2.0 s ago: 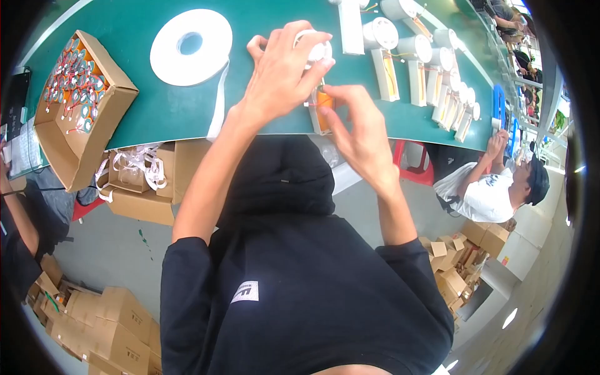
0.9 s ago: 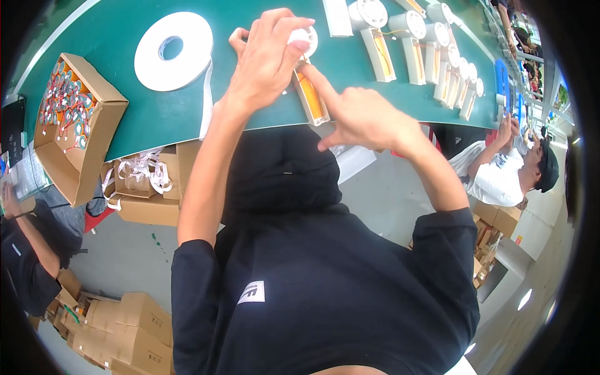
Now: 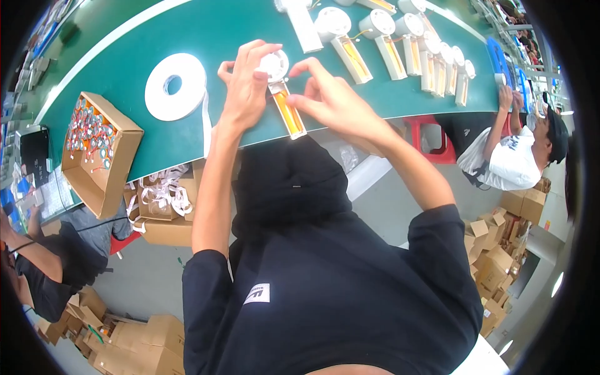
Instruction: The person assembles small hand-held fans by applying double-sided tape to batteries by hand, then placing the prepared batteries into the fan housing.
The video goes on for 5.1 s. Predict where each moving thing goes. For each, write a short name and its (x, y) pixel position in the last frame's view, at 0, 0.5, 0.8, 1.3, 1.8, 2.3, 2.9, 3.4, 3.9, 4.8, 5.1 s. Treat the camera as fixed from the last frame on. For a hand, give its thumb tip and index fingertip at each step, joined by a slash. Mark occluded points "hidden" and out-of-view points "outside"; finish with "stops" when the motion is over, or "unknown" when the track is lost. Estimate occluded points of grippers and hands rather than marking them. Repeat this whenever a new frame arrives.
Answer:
white hand-held fan housing: (280, 91) (282, 86) (268, 88) (272, 81) (468, 35) (458, 43) (457, 35) stops
orange battery with wires: (289, 112) (289, 109) (280, 110) hidden hidden hidden (455, 41) stops
white double-sided tape roll: (175, 86) (175, 86) (175, 86) (175, 86) (175, 86) (175, 86) (175, 86) (175, 86) (175, 86) (156, 102) (165, 98)
orange battery with wires: hidden hidden hidden hidden hidden hidden (97, 137) (89, 175) (263, 132) (255, 178) (285, 176)
white tape backing strip: (206, 129) (206, 129) (206, 129) (206, 129) (206, 129) (206, 129) (206, 129) (206, 129) (206, 129) (212, 142) (237, 145)
left hand: (261, 67)/(280, 48) (264, 68)/(280, 46) (250, 75)/(262, 50) (253, 77)/(246, 43) (192, 174)/(183, 164) (145, 178)/(134, 169) (102, 137)/(97, 147) (93, 174)/(87, 176) (253, 183)/(242, 149) (181, 124)/(153, 106) (195, 126)/(164, 102)
right hand: (288, 107)/(297, 80) (286, 94)/(299, 76) (276, 137)/(274, 87) (287, 113)/(283, 83) (459, 47)/(479, 43) (453, 40)/(461, 40) (473, 55)/(479, 52) (356, 51)/(362, 26) (264, 127)/(252, 115) (251, 180)/(237, 175) (283, 172)/(266, 172)

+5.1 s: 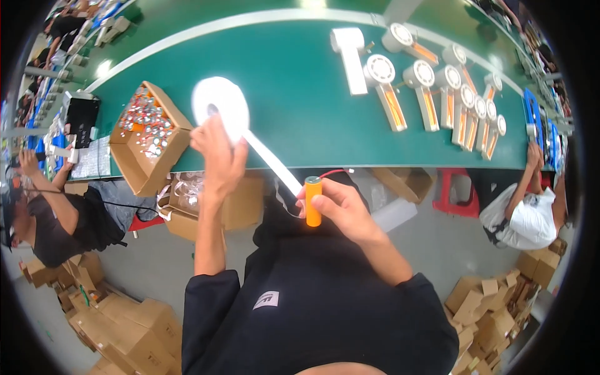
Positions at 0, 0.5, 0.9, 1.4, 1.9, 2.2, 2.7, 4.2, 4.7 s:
white double-sided tape roll: (220, 110) (212, 138) (259, 171) (263, 173) (271, 152) (266, 143) (266, 138) (256, 167) (235, 119)
orange battery with wires: (313, 202) (336, 193) (334, 189) (330, 185) (325, 148) (323, 123) (332, 129) (335, 213) (378, 169)
white tape backing strip: (277, 166) (280, 175) (307, 212) hidden hidden hidden hidden hidden (264, 162)
left hand: (242, 141)/(219, 113) (245, 164)/(212, 144) (291, 209)/(262, 181) (291, 211)/(268, 182) (303, 184)/(275, 158) (302, 171)/(276, 146) (308, 163)/(268, 139) (273, 200)/(263, 185) (266, 151)/(239, 121)
right hand: (312, 198)/(298, 194) (332, 201)/(327, 186) (322, 198)/(332, 169) (318, 191)/(328, 164) (316, 142)/(318, 132) (319, 118)/(324, 106) (322, 131)/(347, 114) (340, 203)/(322, 194) (417, 156)/(353, 134)

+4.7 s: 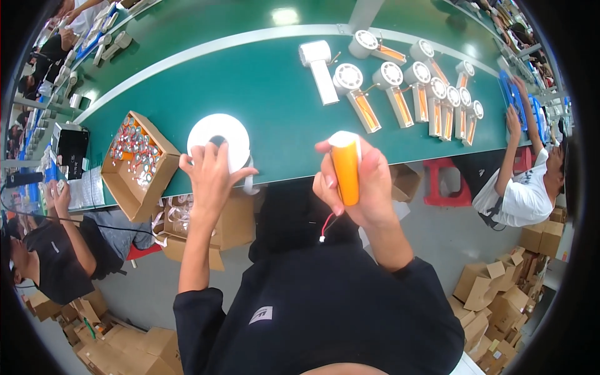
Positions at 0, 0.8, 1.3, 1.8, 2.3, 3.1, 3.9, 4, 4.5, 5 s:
orange battery with wires: (346, 170) (290, 201) (269, 153) (286, 117) (311, 135) (317, 139) (339, 133) (337, 127) (319, 137) (325, 136)
white hand-held fan housing: hidden (103, 47) (103, 47) (103, 47) (125, 36) (228, 52) (299, 129) (292, 128) (269, 130) (257, 137)
white tape backing strip: (249, 181) (242, 171) stops
left hand: (251, 170)/(223, 145) (284, 212)/(278, 195) (253, 172)/(250, 155) (283, 149)/(271, 121) (134, 48)/(135, 31) (230, 40)/(221, 42) (300, 128)/(271, 99) (301, 122)/(277, 99) (294, 114)/(292, 101) (298, 109)/(298, 101)
right hand: (379, 153)/(321, 143) (370, 137)/(291, 152) (331, 159)/(298, 162) (294, 122)/(277, 115) (316, 128)/(305, 130) (319, 143)/(314, 130) (336, 136)/(345, 111) (334, 129)/(341, 106) (316, 142)/(316, 119) (321, 144)/(320, 120)

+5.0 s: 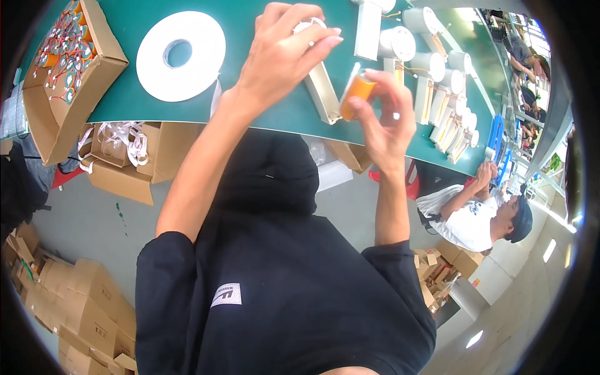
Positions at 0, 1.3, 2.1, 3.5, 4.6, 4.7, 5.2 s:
orange battery with wires: (355, 95) (330, 97) (326, 97) (347, 103) (327, 97) stops
white hand-held fan housing: (316, 69) (303, 69) (306, 72) (304, 73) stops
left hand: (330, 43)/(334, 33) (333, 49)/(335, 36) (335, 54)/(341, 39) (336, 60)/(341, 41) stops
right hand: (342, 101)/(362, 74) (326, 98)/(333, 78) (330, 88)/(330, 73) (346, 112)/(367, 91) (330, 100)/(329, 78) (326, 101)/(328, 83) (323, 96)/(331, 82)

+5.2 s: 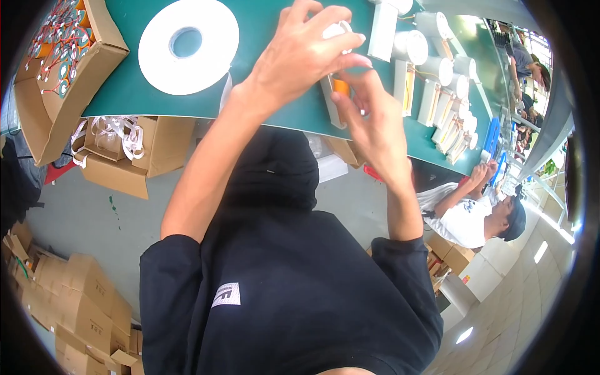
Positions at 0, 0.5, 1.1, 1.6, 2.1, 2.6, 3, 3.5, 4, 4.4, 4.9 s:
orange battery with wires: (340, 94) (346, 101) (367, 114) (361, 114) (358, 159) (363, 150) (405, 155) (439, 160) (461, 164) stops
white hand-held fan housing: (332, 75) (337, 77) (344, 76) (343, 73) (335, 113) (343, 104) (433, 149) (432, 152) (432, 139) stops
orange battery with wires: hidden hidden hidden hidden hidden hidden hidden (59, 42) (36, 67) hidden (265, 146)
left hand: (352, 60)/(360, 40) (349, 61)/(359, 41) (340, 55)/(353, 37) (336, 53)/(348, 34) (329, 80)/(335, 59) (340, 81)/(341, 58) (138, 94)/(115, 73) (72, 37)/(61, 54) (38, 63)/(34, 65) unknown
right hand: (336, 95)/(345, 81) (343, 88)/(334, 72) (333, 135)/(329, 68) (308, 123)/(322, 60) (325, 104)/(313, 89) (330, 117)/(330, 92) (412, 148)/(420, 139) (425, 154)/(430, 145) (417, 139)/(428, 131) (417, 155)/(445, 149) (316, 188)/(334, 117)

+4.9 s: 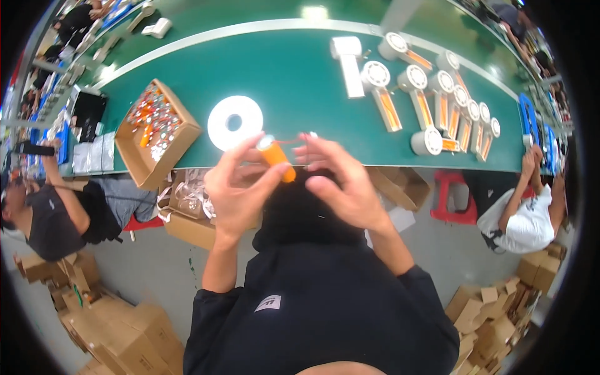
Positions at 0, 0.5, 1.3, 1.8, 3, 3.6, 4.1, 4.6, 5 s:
white double-sided tape roll: (235, 123) (235, 123) (242, 118) (226, 120) (164, 282) (194, 280) (211, 236) (237, 224) (242, 220)
orange battery with wires: (277, 159) (305, 168) (305, 158) (304, 192) hidden (147, 207) (261, 246) (300, 234) (308, 234)
white tape backing strip: (269, 153) (269, 153) (277, 150) (282, 171) (134, 222) (210, 222) hidden hidden hidden
left hand: (280, 165)/(257, 131) (306, 180)/(301, 151) (252, 160)/(244, 128) (252, 145)/(225, 123) (187, 286)/(165, 276) (220, 277)/(202, 278) (253, 245)/(216, 239) (281, 243)/(242, 227) (287, 242)/(247, 222)
right hand: (311, 181)/(311, 139) (304, 169)/(297, 146) (310, 158)/(298, 141) (304, 207)/(293, 185) (53, 238)/(56, 228) (154, 206)/(146, 198) (236, 241)/(221, 240) (270, 227)/(261, 228) (275, 228)/(267, 224)

